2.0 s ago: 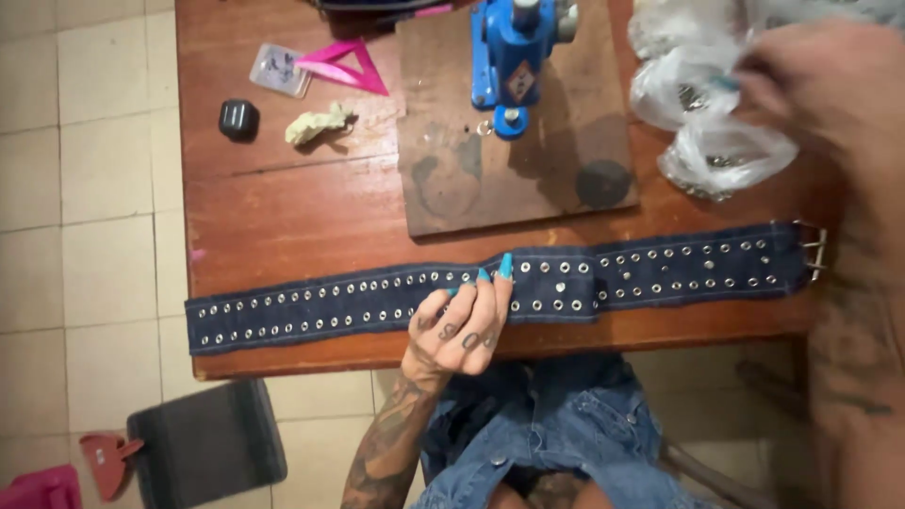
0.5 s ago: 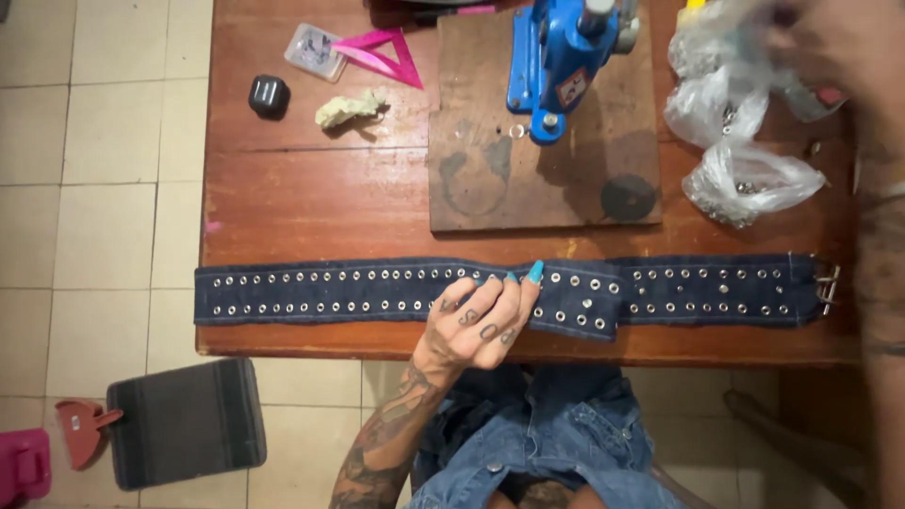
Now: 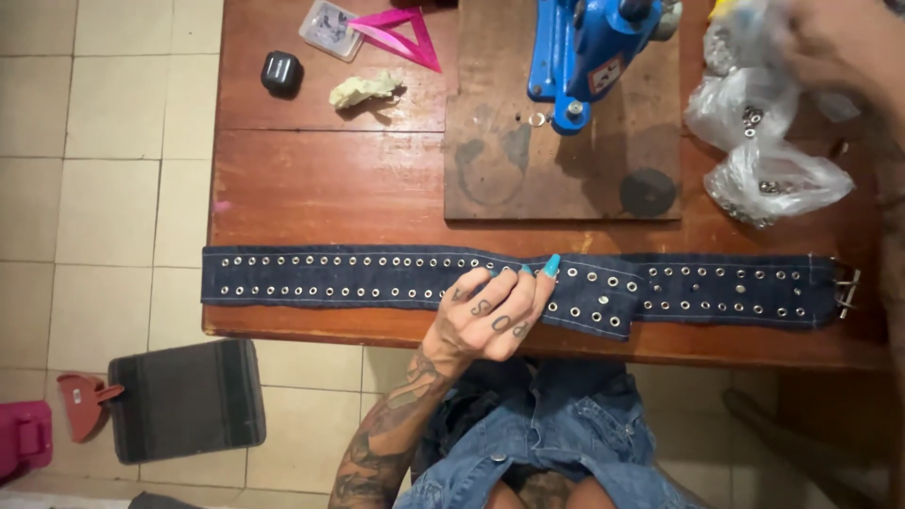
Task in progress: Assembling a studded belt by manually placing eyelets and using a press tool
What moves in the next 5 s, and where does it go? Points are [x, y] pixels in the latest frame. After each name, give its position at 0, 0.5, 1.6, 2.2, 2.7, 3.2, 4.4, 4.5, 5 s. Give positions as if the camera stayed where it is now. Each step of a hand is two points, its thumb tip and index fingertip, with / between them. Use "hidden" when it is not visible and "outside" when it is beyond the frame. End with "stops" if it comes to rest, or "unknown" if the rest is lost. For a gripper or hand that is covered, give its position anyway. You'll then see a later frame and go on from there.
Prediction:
denim belt with eyelets: [534, 290] [534, 291] [527, 301] [527, 294] [520, 291] [515, 289] stops
left hand: [549, 283]/[547, 279] [544, 280]/[546, 280] [538, 290]/[543, 287] [535, 286]/[540, 282] [529, 280]/[536, 274] [526, 277]/[528, 274] [528, 270]/[525, 273] stops
right hand: [787, 39]/[792, 46] [784, 10]/[788, 26] unknown

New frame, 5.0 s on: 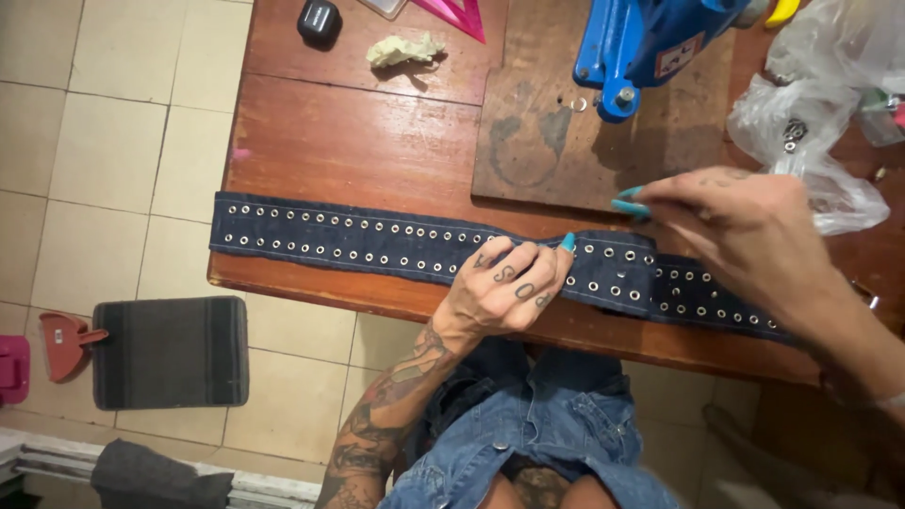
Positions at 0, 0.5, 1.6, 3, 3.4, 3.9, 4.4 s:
denim belt with eyelets: [552, 269] [541, 268] [531, 267] [546, 260] [554, 266] stops
left hand: [571, 254]/[565, 256] [566, 262]/[563, 253] [566, 257]/[560, 264] [562, 261]/[555, 259] [565, 270]/[560, 263] stops
right hand: [647, 221]/[634, 197] [601, 235]/[601, 234] [593, 256]/[588, 219] [578, 253]/[570, 240] [580, 263]/[571, 247] [577, 274]/[566, 265] [591, 263]/[584, 263]

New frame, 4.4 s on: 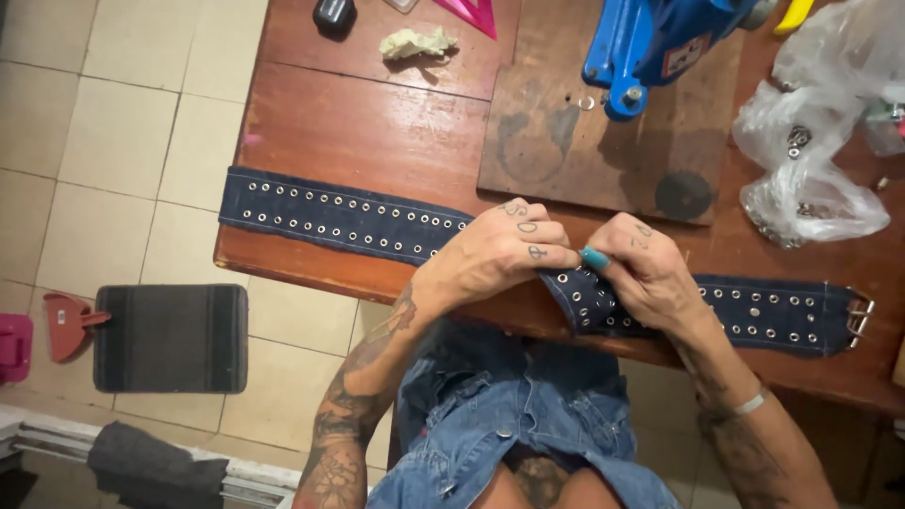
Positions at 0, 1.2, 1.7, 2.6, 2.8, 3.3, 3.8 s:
right hand: [590, 261]/[583, 261] [590, 262]/[581, 268] [586, 259]/[577, 266] [587, 257]/[577, 265] [587, 261]/[574, 265] [582, 270]/[570, 272] [585, 294]/[573, 276]

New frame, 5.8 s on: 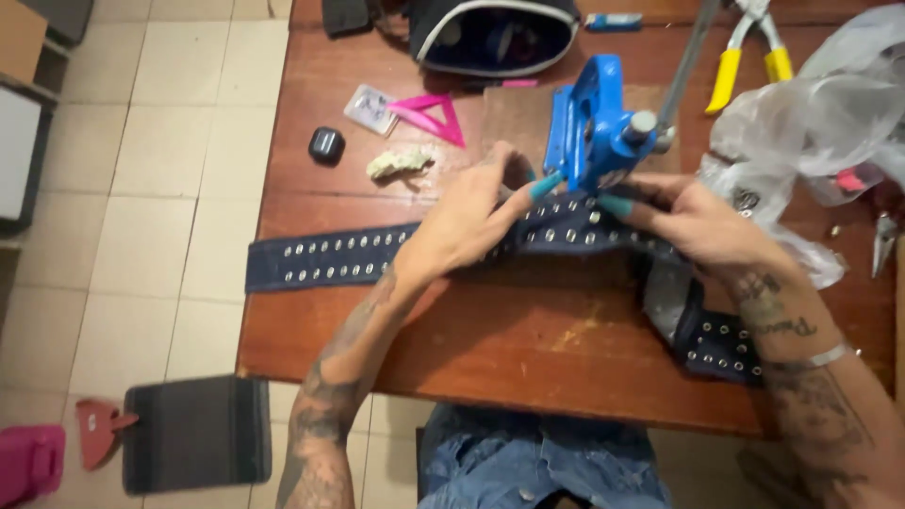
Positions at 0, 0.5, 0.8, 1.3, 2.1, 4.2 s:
denim belt with eyelets: [566, 223] [566, 194] [566, 193] [562, 201] [563, 207] [558, 224]
left hand: [547, 188]/[528, 181] [537, 181]/[517, 167] [537, 182]/[514, 168] [574, 234]/[576, 177] [558, 224]/[570, 192] [581, 251]/[591, 179]
right hand: [611, 205]/[585, 188] [605, 186]/[595, 176] [602, 183]/[605, 176] [600, 181]/[601, 172] [600, 191]/[612, 176] unknown

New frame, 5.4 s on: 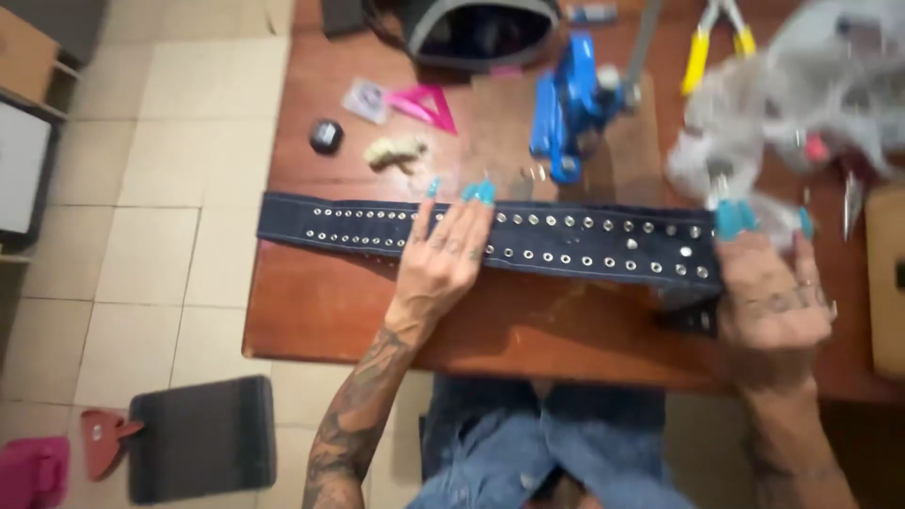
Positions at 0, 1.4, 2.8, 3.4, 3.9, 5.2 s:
denim belt with eyelets: [544, 239] [580, 317] [555, 312] [567, 305] [583, 296] [576, 313]
left hand: [475, 229]/[490, 204] [542, 385]/[544, 350] [557, 344]/[550, 302] [575, 306]/[576, 295] [575, 281]/[590, 268] [588, 289]/[587, 270]
right hand: [728, 256]/[720, 233] [712, 178]/[738, 164] [722, 160]/[729, 156] [802, 172]/[805, 178] [624, 301]/[633, 299] [606, 287]/[633, 263]

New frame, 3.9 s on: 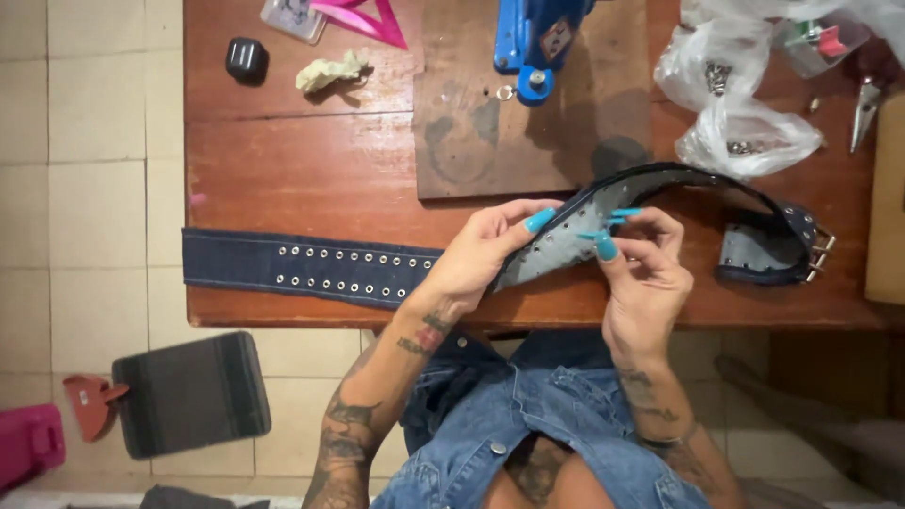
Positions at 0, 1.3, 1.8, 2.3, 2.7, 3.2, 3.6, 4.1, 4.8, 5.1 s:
denim belt with eyelets: [552, 238] [544, 257] [542, 241] [536, 236] [515, 261] [511, 258] [522, 258] [519, 251] [515, 259] [517, 263]
left hand: [543, 221]/[560, 204] [556, 230]/[556, 207] [556, 246]/[548, 204] [532, 254]/[534, 209] [516, 308]/[532, 270] [520, 315]/[535, 282] [534, 308]/[549, 284] [502, 261]/[518, 233] [512, 262]/[515, 245] [510, 253]/[508, 250]
right hand: [598, 240]/[608, 238] [578, 225]/[609, 196] [575, 216]/[601, 203] [592, 227]/[615, 196] [570, 249]/[530, 228] [556, 250]/[539, 217] [574, 257]/[553, 226] [553, 256]/[537, 237] [540, 266]/[523, 246] [563, 269]/[525, 249]

